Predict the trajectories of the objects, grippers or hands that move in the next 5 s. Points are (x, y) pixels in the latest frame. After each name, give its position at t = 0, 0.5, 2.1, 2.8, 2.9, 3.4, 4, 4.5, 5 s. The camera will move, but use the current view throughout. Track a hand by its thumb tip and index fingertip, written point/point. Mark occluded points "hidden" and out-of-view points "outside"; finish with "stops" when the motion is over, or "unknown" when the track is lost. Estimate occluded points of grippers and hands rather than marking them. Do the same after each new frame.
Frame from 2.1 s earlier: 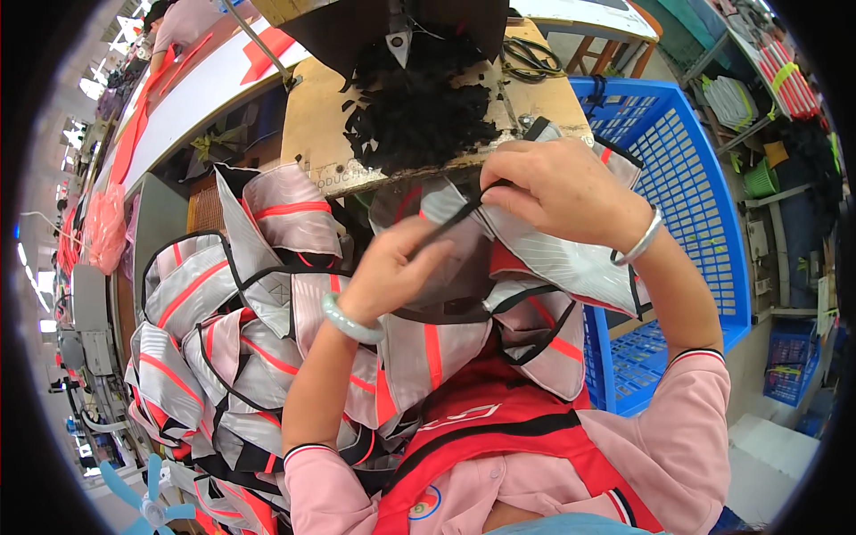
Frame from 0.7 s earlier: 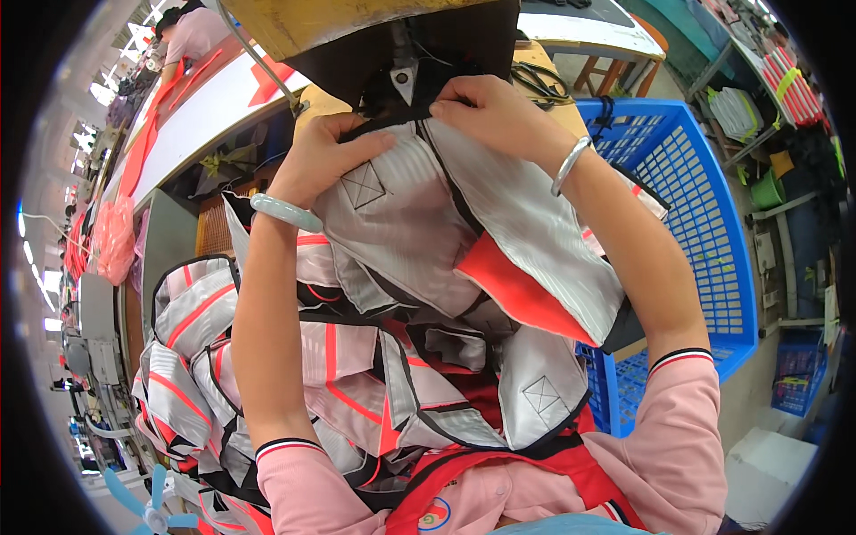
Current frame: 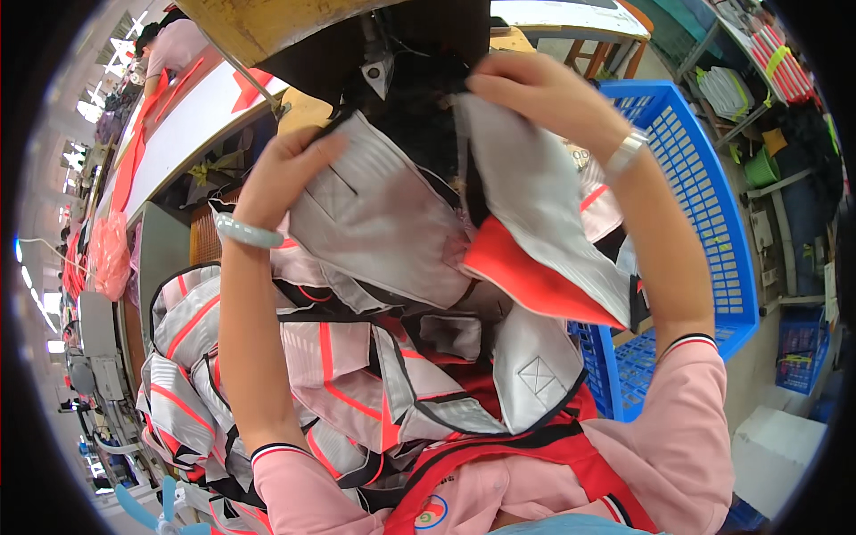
grey fabric panel with orange patch: (542, 227) (647, 244) stops
grey and black orange-striped fabric panel: (374, 221) (462, 279) (463, 261) (420, 209) (420, 206) (449, 253) (498, 309) (596, 335) (493, 369)
left hand: (345, 136)/(346, 152) (478, 214)/(449, 232) (371, 212)/(373, 205) (337, 135)/(345, 142) (333, 132)/(343, 138) (370, 207)/(375, 195) (527, 372)/(544, 346) (546, 298)/(559, 255) (497, 273)/(508, 242)
right hand: (490, 85)/(491, 89) (747, 179)/(753, 146) (458, 191)/(447, 169) (410, 106)/(413, 104) (405, 101)/(408, 99) (467, 198)/(457, 178) (573, 366)/(552, 345) (685, 293)/(675, 285) (542, 274)/(532, 245)

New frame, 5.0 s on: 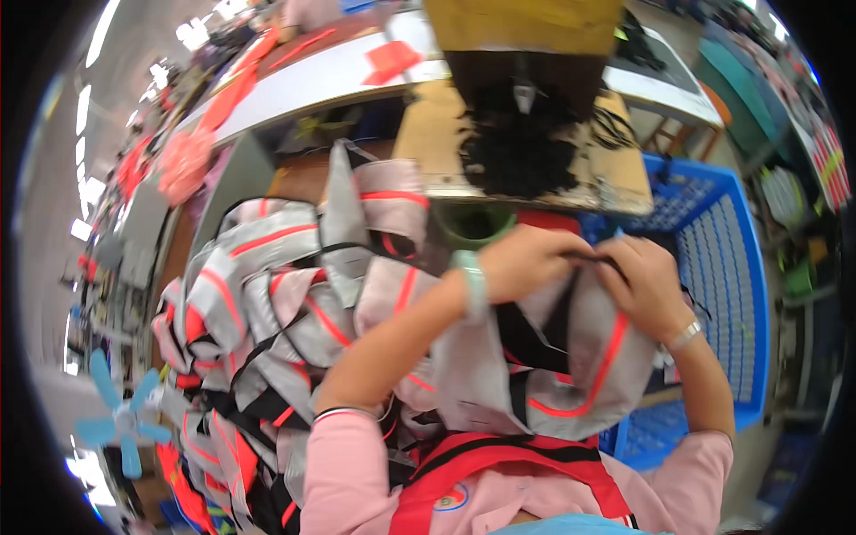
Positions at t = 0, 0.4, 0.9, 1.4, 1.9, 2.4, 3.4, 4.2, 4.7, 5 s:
grey and black orange-striped fabric panel: (548, 341) (522, 295) (504, 257) (503, 247) (506, 255) (514, 268) (519, 247) (530, 335) (575, 375) (599, 347)
left hand: (574, 263)/(586, 245) (513, 200)/(512, 202) (499, 144)/(495, 155) (499, 130)/(497, 139) (498, 149)/(493, 160) (521, 164)/(509, 168) (504, 126)/(504, 128) (511, 290)/(515, 275) (518, 344)/(530, 318) (570, 340)/(574, 316)
right hand: (606, 271)/(604, 249) (560, 191)/(556, 188) (540, 139)/(537, 151) (537, 128)/(533, 137) (560, 153)/(554, 162) (542, 152)/(542, 159) (541, 113)/(536, 116) (592, 325)/(608, 326) (655, 306)/(653, 311) (667, 279)/(674, 282)

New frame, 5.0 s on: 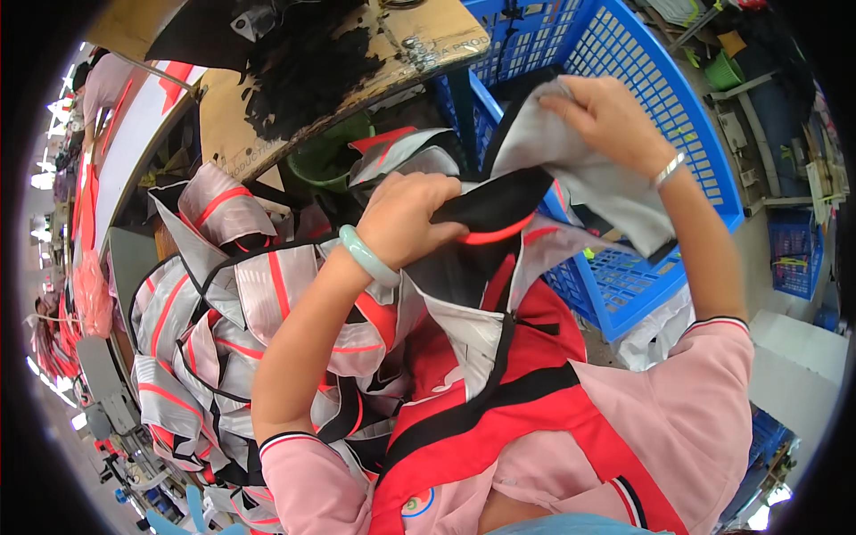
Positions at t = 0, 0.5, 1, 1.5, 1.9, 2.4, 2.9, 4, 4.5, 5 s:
grey and black orange-striped fabric panel: (502, 227) (548, 237) (500, 263) (394, 231) (343, 171) (331, 143) (333, 188) (311, 169) (315, 174) (418, 212)
left hand: (462, 235)/(453, 205) (462, 189)/(458, 155) (442, 223)/(442, 202) (284, 158)/(283, 155) (259, 79)/(267, 83) (248, 58)/(257, 60) (254, 95)/(262, 92) (260, 61)/(268, 64) (257, 62)/(266, 63) (324, 138)/(358, 151)
right hand: (550, 107)/(564, 107) (580, 159)/(563, 138) (526, 154)/(488, 118) (337, 123)/(344, 113) (303, 51)/(316, 52) (292, 33)/(304, 37) (350, 83)/(361, 94) (275, 39)/(280, 48) (302, 11)/(304, 22) (399, 142)/(382, 136)

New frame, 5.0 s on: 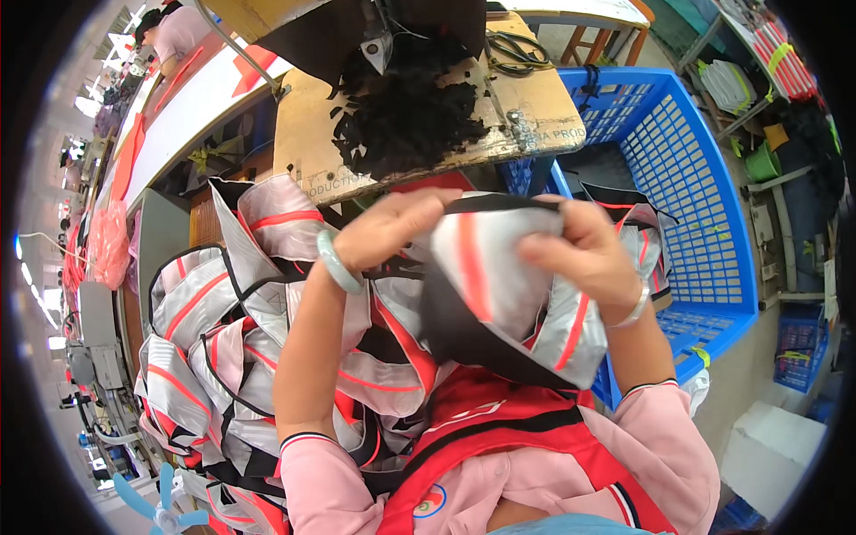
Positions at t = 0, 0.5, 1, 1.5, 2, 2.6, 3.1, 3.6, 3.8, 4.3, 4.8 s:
grey and black orange-striped fabric panel: (502, 294) (534, 336) (527, 317) (483, 244) (477, 222) (659, 229) (588, 234) stops
grey and black orange-striped fabric panel: hidden (458, 372) (450, 361) (364, 197) (358, 162) (389, 211) (412, 212) (406, 197) (407, 196) (402, 191) (466, 240)
left hand: (438, 208)/(458, 223) (480, 254)/(466, 272) (433, 260)/(435, 246) (368, 120)/(374, 129) (359, 92)/(368, 97) (353, 130)/(359, 127) (384, 122)/(387, 120) (378, 102)/(377, 107) (379, 100)/(377, 105) (371, 90)/(373, 94) (427, 228)/(421, 188)
right hand: (520, 244)/(499, 228) (492, 282)/(483, 234) (492, 240)/(494, 238) (423, 103)/(425, 109) (407, 75)/(411, 85) (780, 91)/(771, 73) (492, 86)/(487, 81) (402, 86)/(404, 95) (405, 81)/(405, 90) (416, 59)/(409, 67) (498, 183)/(484, 177)

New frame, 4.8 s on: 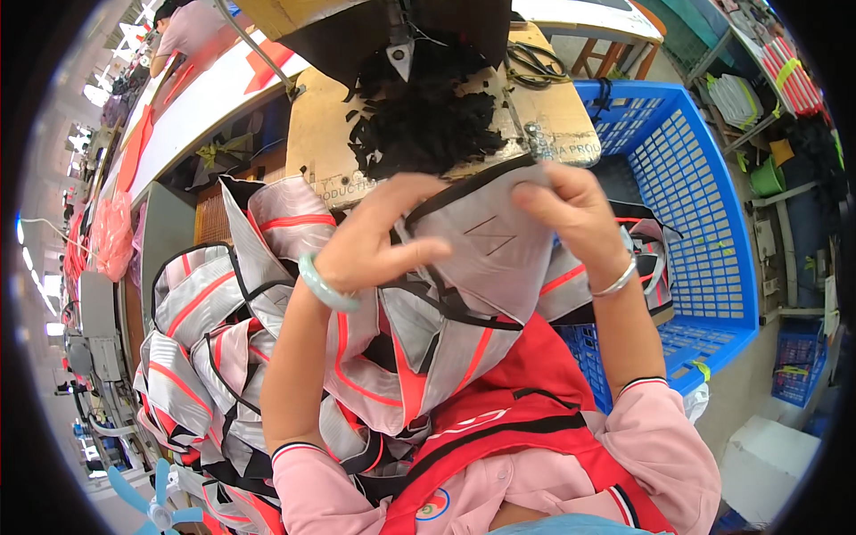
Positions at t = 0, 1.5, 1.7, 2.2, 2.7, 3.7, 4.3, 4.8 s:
grey and black orange-striped fabric panel: (481, 254) (437, 236) (437, 224) (432, 207) (493, 276) (504, 303) (474, 264) (453, 226)
left hand: (441, 240)/(435, 199) (386, 121)/(387, 119) (384, 109)/(385, 108) (373, 91)/(377, 87) (469, 211)/(477, 182) (441, 199)/(455, 180) (403, 152)/(397, 139) (387, 115)/(380, 114)
right hand: (513, 198)/(499, 190) (434, 112)/(446, 113) (431, 100)/(441, 102) (426, 78)/(437, 80) (502, 238)/(503, 217) (480, 173)/(482, 164) (444, 128)/(443, 126) (429, 96)/(437, 96)

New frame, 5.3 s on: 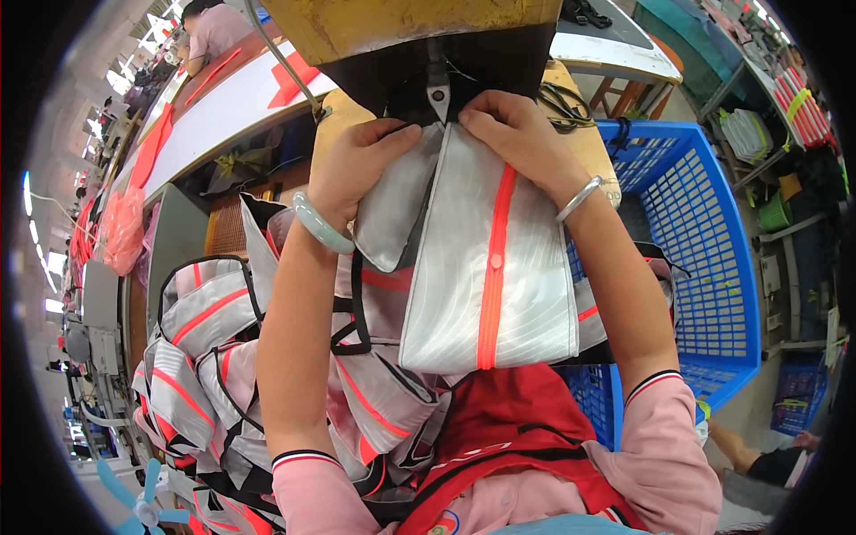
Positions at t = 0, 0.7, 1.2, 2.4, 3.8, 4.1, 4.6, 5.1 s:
grey and black orange-striped fabric panel: (475, 261) (553, 345) (579, 383) (482, 253) (557, 330) (568, 356) (539, 297) (524, 271)
grey fabric panel with orange stripe and patch: hidden (414, 422) (414, 422) (414, 422) (423, 391) (426, 387) (396, 307) (384, 273)
left hand: (414, 134)/(417, 138) (480, 323)/(481, 298) (504, 347)/(514, 325) (402, 137)/(404, 134) (447, 349)/(451, 322) (472, 323)/(487, 307) (429, 179)/(426, 184) (411, 129)/(415, 136)
right hand: (469, 119)/(468, 122) (567, 293)/(560, 284) (548, 332)/(536, 309) (466, 130)/(468, 129) (568, 281)/(555, 267) (553, 284)/(536, 250) (483, 168)/(494, 166) (464, 124)/(473, 128)

